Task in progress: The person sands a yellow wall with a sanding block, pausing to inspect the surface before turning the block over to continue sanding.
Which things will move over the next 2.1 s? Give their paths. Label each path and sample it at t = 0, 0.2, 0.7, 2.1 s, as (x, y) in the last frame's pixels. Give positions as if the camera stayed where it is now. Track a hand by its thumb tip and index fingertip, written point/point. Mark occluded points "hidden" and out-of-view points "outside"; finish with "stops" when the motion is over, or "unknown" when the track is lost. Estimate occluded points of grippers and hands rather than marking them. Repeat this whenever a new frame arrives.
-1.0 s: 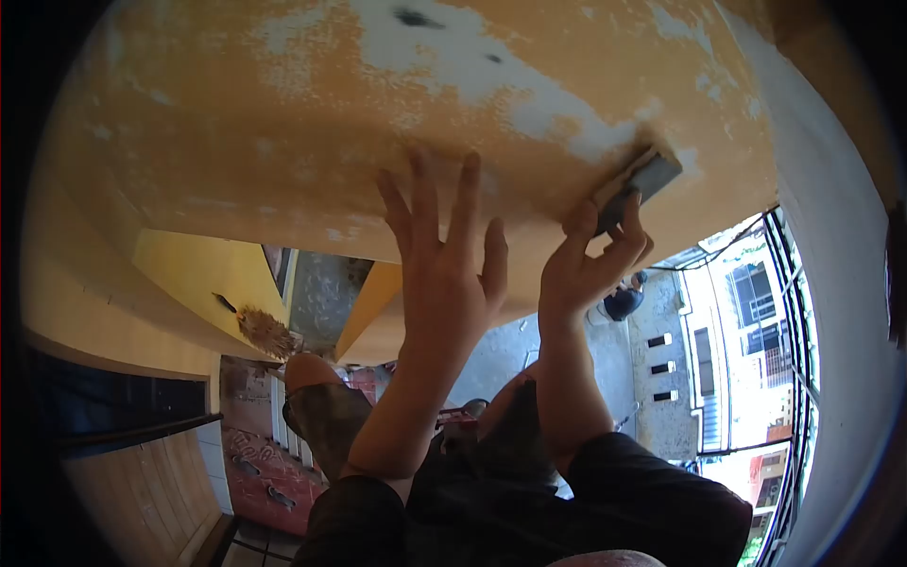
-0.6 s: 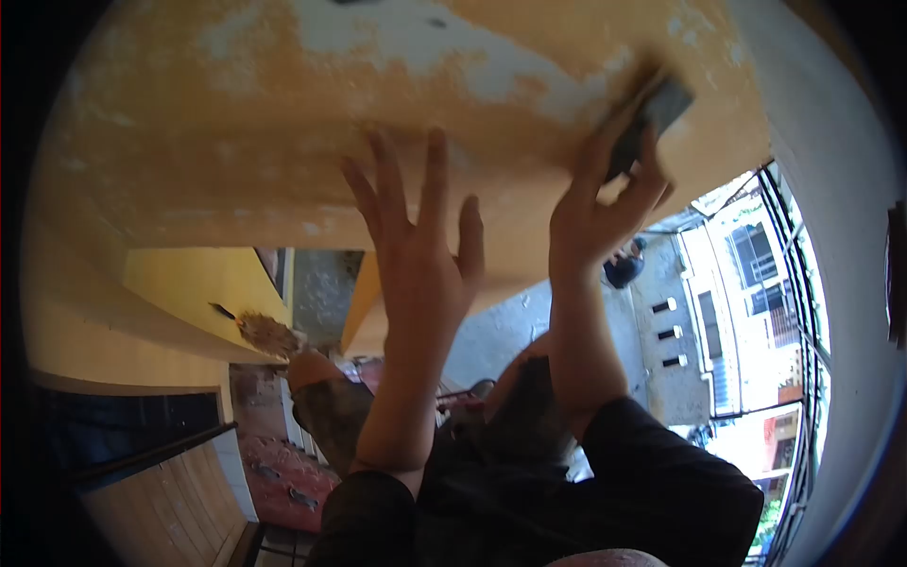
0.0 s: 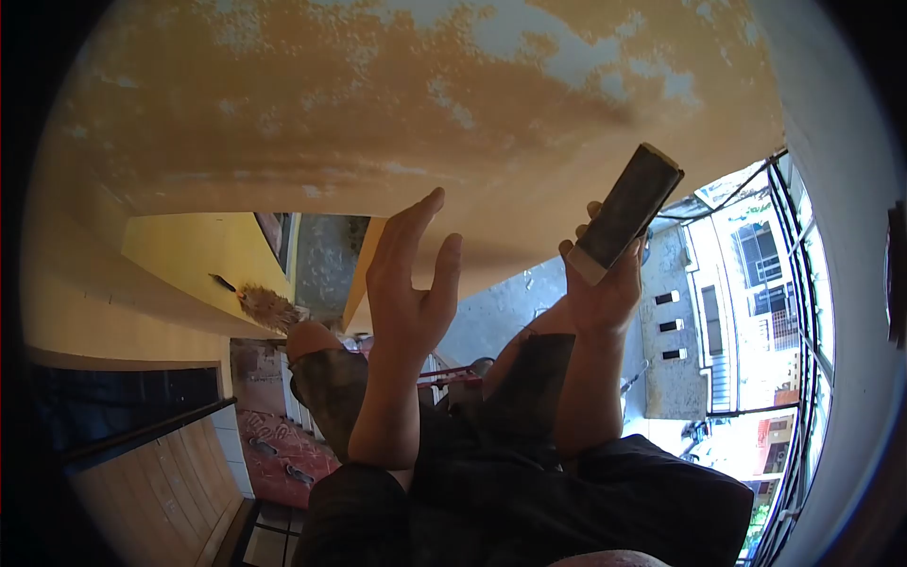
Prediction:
dark rectangular sanding block: (625, 211) (605, 221) (626, 199) (606, 152)
left hand: (453, 238)/(439, 195) (472, 250)/(461, 207) (440, 234)/(418, 179) (439, 244)/(419, 182)
right hand: (635, 244)/(625, 199) (619, 250)/(600, 206) (610, 212)/(644, 191) (569, 164)/(614, 150)

